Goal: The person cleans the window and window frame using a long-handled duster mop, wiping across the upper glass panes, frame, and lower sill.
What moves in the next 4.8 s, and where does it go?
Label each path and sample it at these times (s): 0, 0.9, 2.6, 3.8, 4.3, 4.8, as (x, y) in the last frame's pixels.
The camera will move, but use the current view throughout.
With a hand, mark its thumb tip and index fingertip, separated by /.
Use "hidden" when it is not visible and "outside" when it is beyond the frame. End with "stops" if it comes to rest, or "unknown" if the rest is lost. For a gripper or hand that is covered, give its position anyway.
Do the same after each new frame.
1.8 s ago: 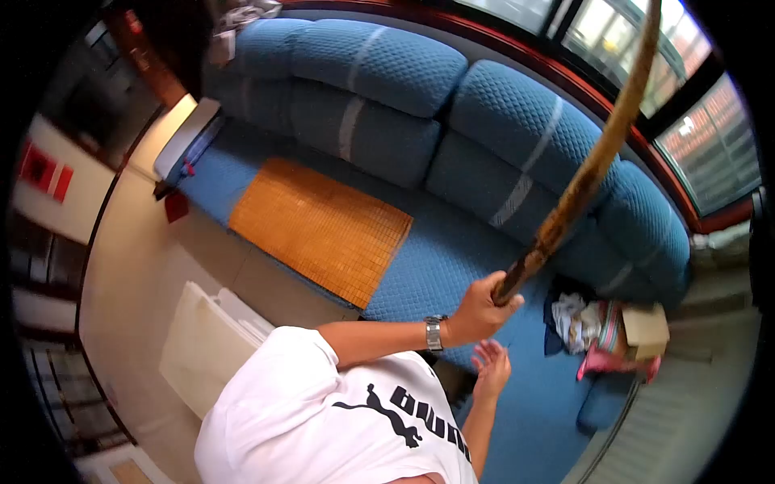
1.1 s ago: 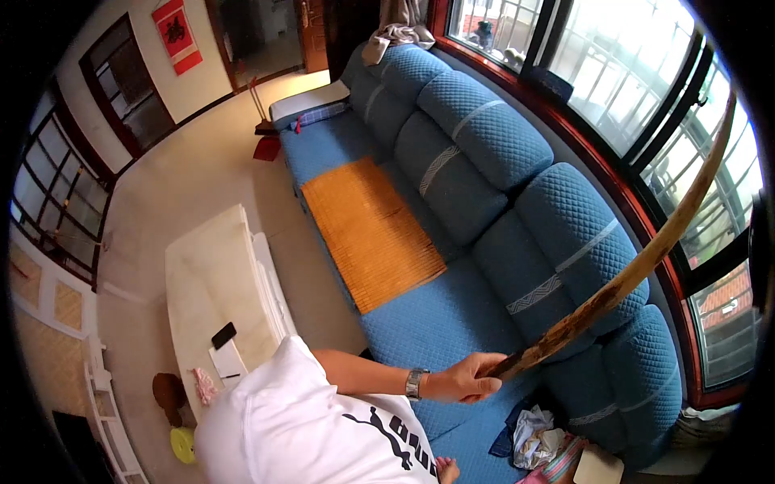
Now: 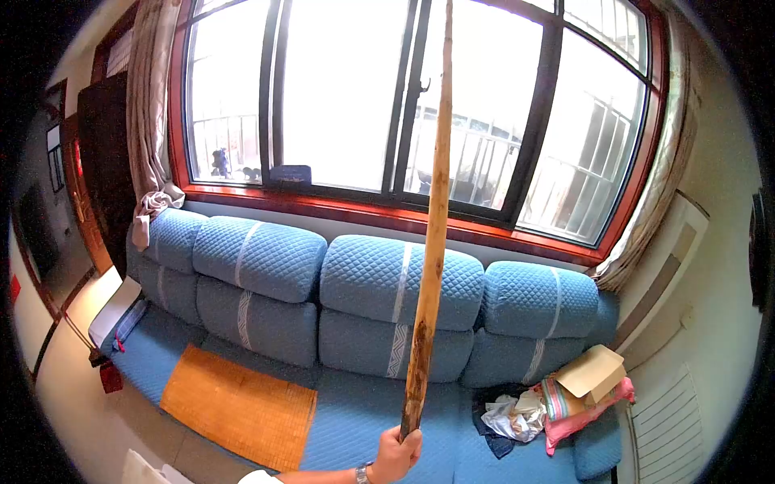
long wooden-handled duster mop: (436, 230) (486, 66) (521, 129) (545, 217) (601, 186) (629, 133)
left hand: (418, 428)/(417, 446) (465, 178)/(463, 200) (516, 221)/(502, 243) (526, 400)/(520, 412) (457, 440)/(445, 442) (431, 450)/(421, 454)
right hand: (463, 454)/(453, 457) (563, 405)/(550, 404) outside (500, 443)/(525, 405) (591, 339)/(604, 307) (648, 239)/(644, 221)

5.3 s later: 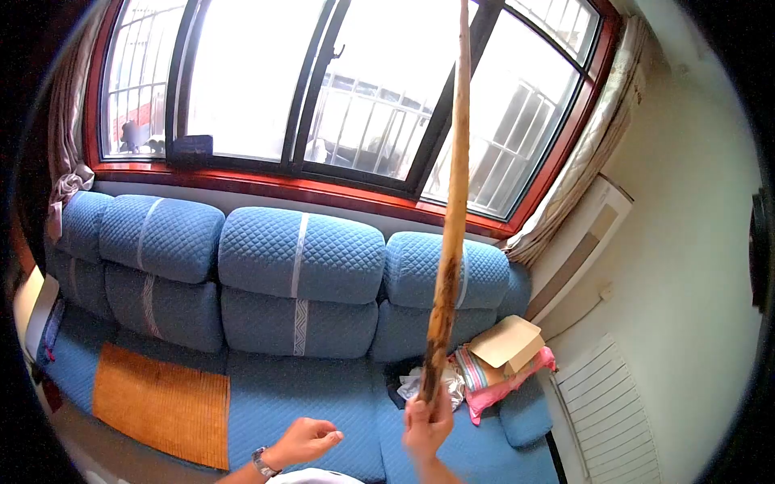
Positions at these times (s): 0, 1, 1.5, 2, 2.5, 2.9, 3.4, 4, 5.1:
long wooden-handled duster mop: (457, 206) (454, 215) (461, 196) (503, 112) (498, 138) (466, 195) (459, 213) (457, 205) (446, 211)
left hand: (340, 436)/(331, 442) (327, 441)/(321, 452) (314, 428)/(310, 440) (311, 427)/(307, 437) (313, 428)/(311, 439) (319, 427)/(314, 439) (322, 431)/(317, 443) (336, 439)/(327, 451) (340, 439)/(332, 452)
right hand: (418, 400)/(433, 378) (404, 423)/(406, 419) (415, 385)/(412, 379) (482, 212)/(475, 219) (474, 245)/(471, 256) (426, 356)/(427, 356) (404, 404)/(405, 401) (401, 372)/(408, 372) (386, 395)/(388, 390)

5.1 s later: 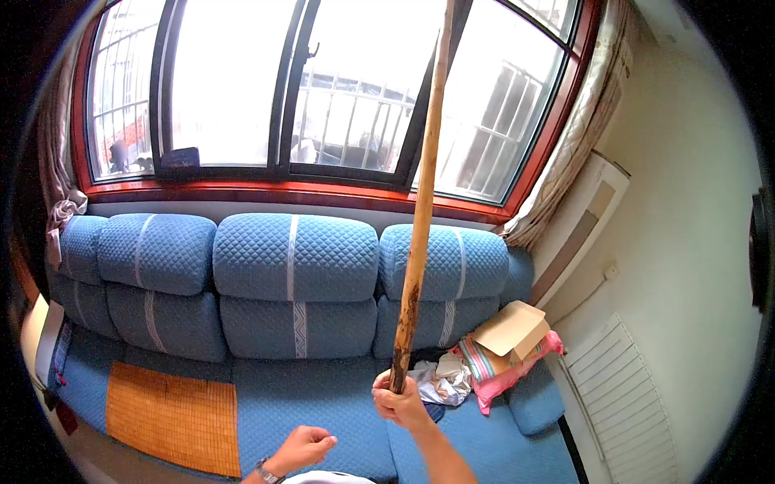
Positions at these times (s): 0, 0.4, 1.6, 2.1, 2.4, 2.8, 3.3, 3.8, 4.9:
long wooden-handled duster mop: (425, 200) (413, 208) (314, 193) (260, 180) (261, 181) (266, 177) (180, 184) (104, 191) (67, 179)
left hand: (335, 440)/(327, 454) (338, 443)/(331, 455) (288, 440)/(280, 455) (245, 453)/(241, 466) (249, 456)/(244, 469) (273, 472)/(270, 482) (175, 466)/(181, 472) (122, 445)/(124, 453) (97, 423)/(101, 429)
right hand: (377, 394)/(379, 390) (372, 419)/(376, 413) (303, 436)/(308, 431) (257, 406)/(265, 404) (267, 397)/(276, 395) (280, 385)/(295, 381) (179, 405)/(185, 400) (110, 392)/(113, 389) (71, 340)/(75, 333)

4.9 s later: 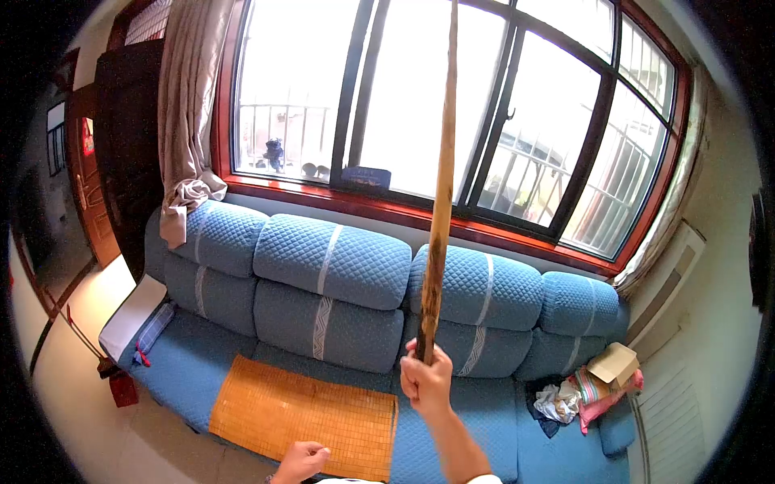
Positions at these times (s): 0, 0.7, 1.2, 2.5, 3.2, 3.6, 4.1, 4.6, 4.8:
long wooden-handled duster mop: (444, 184) (449, 165) (481, 71) (436, 67) (402, 181) (386, 96) (356, 80) (369, 155) (373, 175)
left hand: (330, 448)/(334, 454) (306, 442)/(302, 456) (316, 446)/(314, 457) (317, 449)/(313, 459) (312, 440)/(308, 449) (307, 444)/(303, 453) (293, 442)/(290, 451) (293, 439)/(290, 448) (286, 436)/(281, 447)
right hand: (407, 359)/(411, 351) (398, 347)/(399, 337) (464, 170)/(462, 174) (417, 166)/(425, 177) (358, 366)/(362, 369) (372, 205)/(378, 217) (338, 178)/(343, 187) (349, 319)/(355, 323) (349, 353)/(353, 357)

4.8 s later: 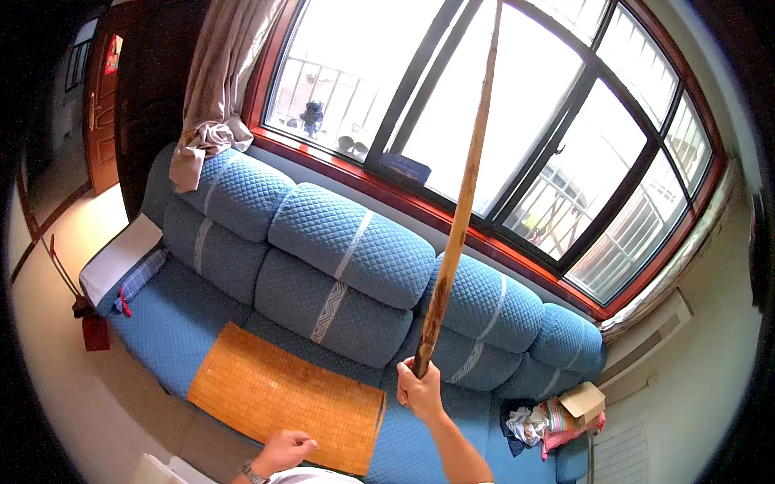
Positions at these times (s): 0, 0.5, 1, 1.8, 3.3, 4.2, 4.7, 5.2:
long wooden-handled duster mop: (467, 191) (463, 231) (468, 244) (353, 140) (219, 113) (227, 94) (241, 25) (236, 31)
left hand: (313, 442)/(304, 451) (301, 442)/(293, 449) (329, 452)/(322, 458) (199, 417)/(194, 429) (117, 264)/(140, 271) (150, 213)/(171, 235) (193, 108)/(210, 131) (194, 104)/(200, 126)
right hand: (402, 366)/(405, 370) (393, 391)/(400, 390) (408, 389)/(412, 388) (265, 345)/(271, 348) (124, 252)/(130, 252) (228, 389)/(231, 390) (236, 395)/(234, 397) (228, 397)/(225, 398)

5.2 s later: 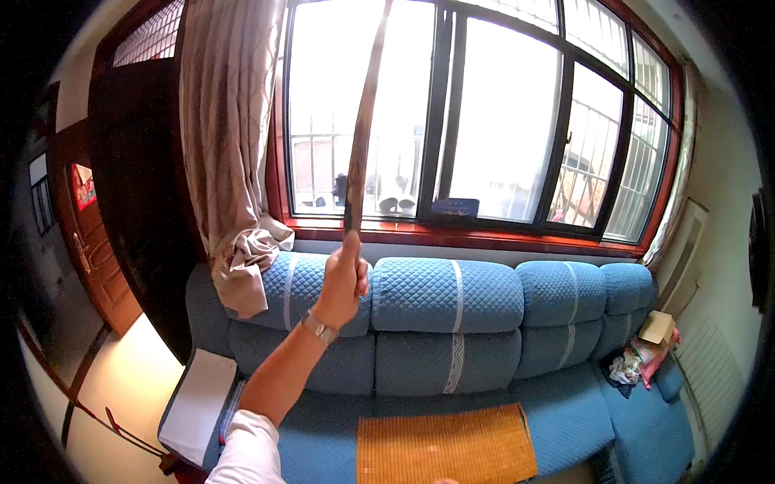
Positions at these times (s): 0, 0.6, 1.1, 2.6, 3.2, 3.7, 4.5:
long wooden-handled duster mop: (363, 126) (381, 223) (388, 207) (364, 222) (390, 263) (372, 188) (325, 137)
left hand: (348, 236)/(360, 260) (390, 420)/(386, 418) (396, 383)/(402, 392) (369, 399)/(373, 392) (390, 434)/(394, 440) (401, 301)/(406, 315) (351, 205)/(362, 231)
right hand: (436, 481)/(431, 483) (398, 475)/(397, 477) (377, 449)/(397, 400) (364, 420)/(356, 405) (388, 468)/(378, 464) (396, 353)/(392, 323) (346, 274)/(363, 222)

